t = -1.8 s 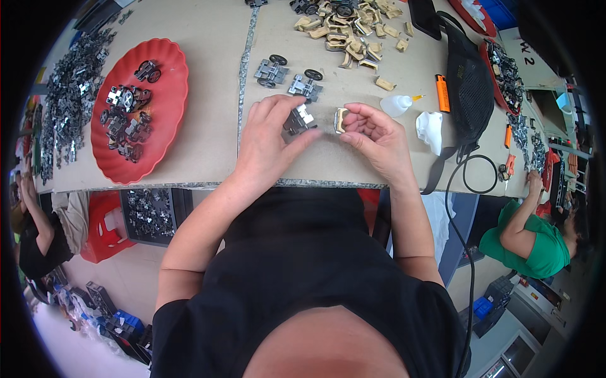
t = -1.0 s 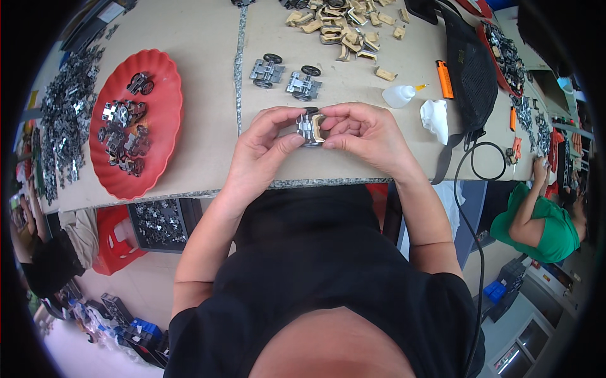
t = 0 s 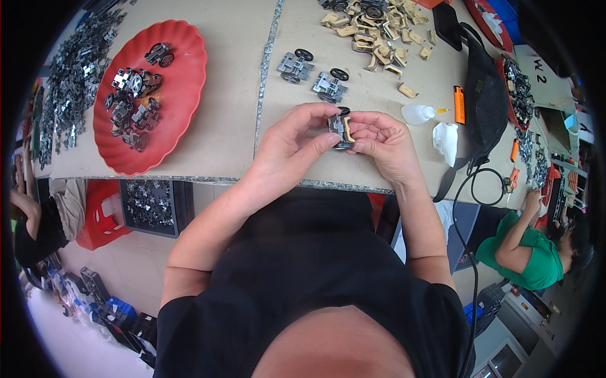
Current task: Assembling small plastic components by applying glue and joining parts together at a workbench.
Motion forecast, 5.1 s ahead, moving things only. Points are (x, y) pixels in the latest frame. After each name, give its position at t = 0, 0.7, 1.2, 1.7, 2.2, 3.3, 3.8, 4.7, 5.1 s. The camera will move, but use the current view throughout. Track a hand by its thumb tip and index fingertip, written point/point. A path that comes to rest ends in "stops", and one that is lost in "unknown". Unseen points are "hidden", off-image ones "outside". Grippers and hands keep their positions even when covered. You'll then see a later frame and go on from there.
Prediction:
grey wheeled toy chassis: (338, 129) (332, 133) (327, 131) (326, 130) (326, 153) (325, 153) (327, 151) (326, 151) (327, 144)
tan plastic part: (348, 129) (340, 132) (334, 130) (333, 128) (327, 145) (327, 147) (328, 144) (328, 145) (328, 136)
left hand: (333, 139)/(336, 111) (326, 141)/(331, 115) (323, 141)/(326, 116) (324, 143)/(324, 117) (306, 152)/(318, 132) (310, 159)/(321, 142) (312, 155)/(323, 140) (312, 155)/(322, 141) (310, 151)/(320, 135)
right hand: (353, 143)/(348, 115) (347, 144)/(343, 117) (343, 144)/(336, 115) (327, 155)/(334, 135) (336, 165)/(338, 146) (334, 163)/(337, 147) (334, 161)/(336, 143) (334, 161)/(336, 145) (335, 153)/(339, 122)

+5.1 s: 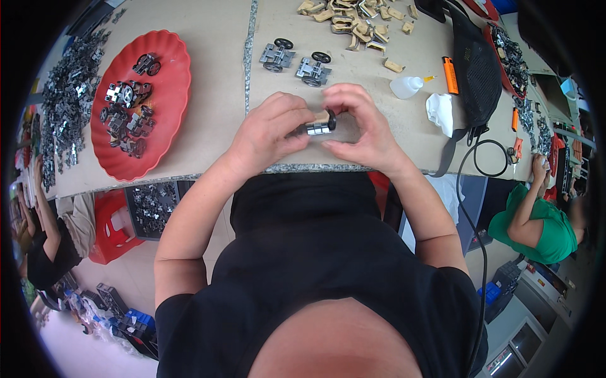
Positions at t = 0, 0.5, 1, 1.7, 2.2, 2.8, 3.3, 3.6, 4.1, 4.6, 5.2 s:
grey wheeled toy chassis: (319, 127) (313, 105) (315, 122) (316, 124) (309, 123) (317, 128) (139, 95) (166, 69) stops
tan plastic part: (319, 119) (320, 110) (319, 120) (318, 121) (305, 115) (319, 122) (136, 95) hidden hidden hidden hidden
tan plastic part: (393, 65) (393, 65) (393, 65) (393, 65) (393, 65) (393, 65) (393, 65) (393, 65) (359, 78) (317, 98) (319, 99)
glue bottle with yellow nozzle: (407, 87) (407, 87) (407, 87) (407, 87) (407, 87) (407, 87) (407, 87) (405, 86) (418, 87) (398, 89) (383, 100)
left hand: (303, 136)/(310, 119) (303, 134)/(319, 121) (315, 117)/(313, 111) (314, 123)/(312, 114) (298, 110)/(308, 107) (308, 138)/(312, 119) (152, 104)/(134, 98) (358, 74)/(370, 59) (391, 78)/(397, 71) (310, 104)/(313, 87) (312, 103)/(316, 87)
right hand: (327, 135)/(327, 103) (323, 116)/(317, 103) (324, 121)/(317, 109) (324, 126)/(315, 111) (329, 134)/(321, 92) (325, 139)/(324, 122) (404, 112)/(416, 98) (405, 88)/(426, 74) (410, 91)/(417, 76) (404, 95)/(400, 81) (377, 102)/(380, 87)

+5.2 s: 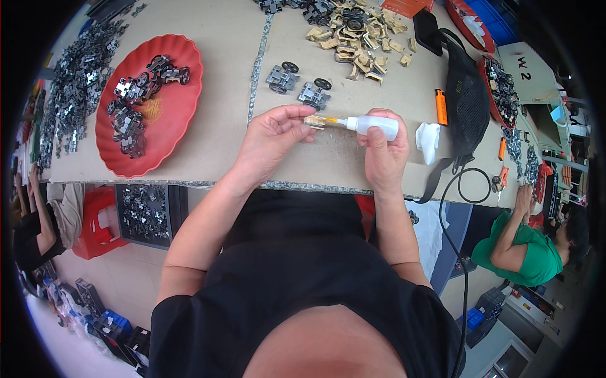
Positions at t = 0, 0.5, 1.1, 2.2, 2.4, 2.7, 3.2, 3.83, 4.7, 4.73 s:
grey wheeled toy chassis: (314, 94) (314, 94) (314, 94) (314, 94) (314, 94) (314, 94) (314, 94) (305, 114) (311, 124) (311, 124)
tan plastic part: (315, 122) (314, 123) (313, 124) (317, 122) (325, 125) (346, 139) (355, 145) (364, 128) (340, 110) (340, 110)
glue bottle with yellow nozzle: (374, 127) (370, 129) (365, 131) (396, 109) (396, 112) stops

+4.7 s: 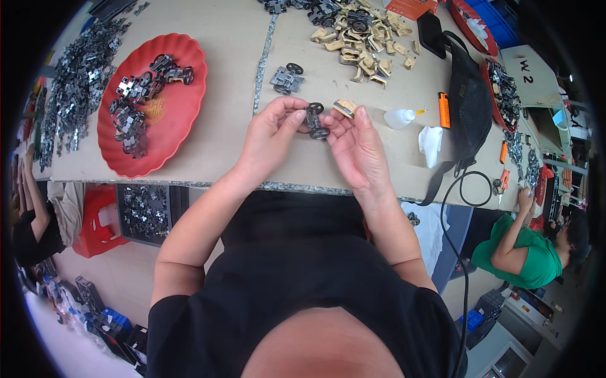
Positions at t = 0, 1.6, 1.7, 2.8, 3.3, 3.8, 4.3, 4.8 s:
grey wheeled toy chassis: (315, 122) (312, 134) (312, 134) (311, 147) (309, 160) (309, 153) stops
tan plastic part: (345, 109) (319, 133) (319, 133) (312, 141) (310, 154) (310, 147) stops
left hand: (307, 120)/(308, 106) (308, 143)/(309, 118) (307, 143)/(308, 118) (298, 152)/(303, 127) (291, 167)/(299, 151) (294, 160)/(302, 144) (297, 157)/(304, 141) (300, 157)/(306, 141)
right hand: (359, 109)/(340, 103) (329, 136)/(322, 127) (329, 137)/(322, 128) (317, 166)/(314, 141) (320, 177)/(317, 154) (321, 166)/(320, 149) (320, 161)/(321, 146) (320, 161)/(320, 144)

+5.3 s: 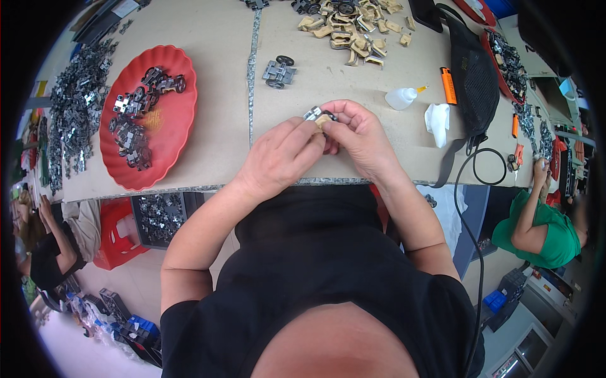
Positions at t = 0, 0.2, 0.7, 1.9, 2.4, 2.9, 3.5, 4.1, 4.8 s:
grey wheeled toy chassis: (317, 115) (319, 129) (316, 132) (213, 111) (159, 127) stops
tan plastic part: (322, 121) (321, 133) (319, 140) hidden hidden hidden hidden hidden hidden
tan plastic part: (352, 58) (352, 58) (352, 58) (352, 58) (352, 58) (335, 95) (309, 112) (307, 113) hidden
glue bottle with yellow nozzle: (401, 97) (401, 97) (401, 97) (401, 97) (402, 97) (404, 98) (389, 96) (377, 102) (364, 114)
left hand: (310, 148)/(316, 133) (314, 139)/(306, 121) (315, 140)/(310, 128) (211, 132)/(201, 113) (332, 71)/(327, 56) (334, 95)/(335, 84) (306, 112)/(308, 94) (310, 121)/(310, 99) unknown
right hand: (324, 126)/(319, 112) (325, 131)/(320, 115) (319, 139)/(317, 121) (346, 138)/(354, 114) (391, 100)/(413, 85) (398, 101)/(399, 81) (395, 101)/(389, 86) (380, 103)/(378, 88) (356, 120)/(363, 103)

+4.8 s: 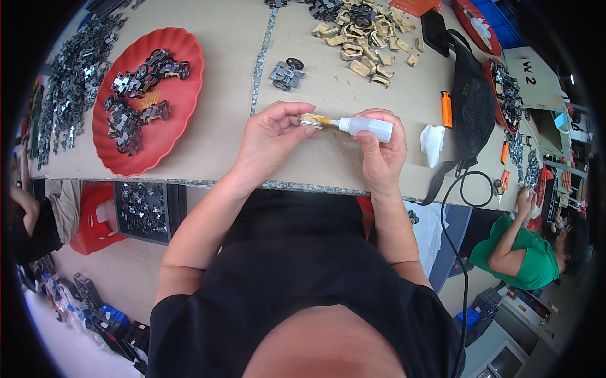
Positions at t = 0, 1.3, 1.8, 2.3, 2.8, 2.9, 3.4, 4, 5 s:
grey wheeled toy chassis: (287, 74) (287, 74) (287, 74) (287, 74) (287, 74) (291, 75) (303, 79) (317, 118) (315, 124)
tan plastic part: hidden (310, 119) (317, 119) (344, 134) (354, 136) (359, 134) (360, 114) (349, 112) (335, 117)
glue bottle with yellow nozzle: (367, 129) (375, 130) (394, 104) (397, 110) stops
right hand: (358, 132)/(366, 117) (367, 131)/(376, 119) (383, 107)/(399, 95) (384, 135)/(379, 114) (372, 141)/(339, 130) (375, 138)/(344, 128) (370, 123)/(349, 104) (357, 116)/(342, 104) (338, 132)/(334, 102)

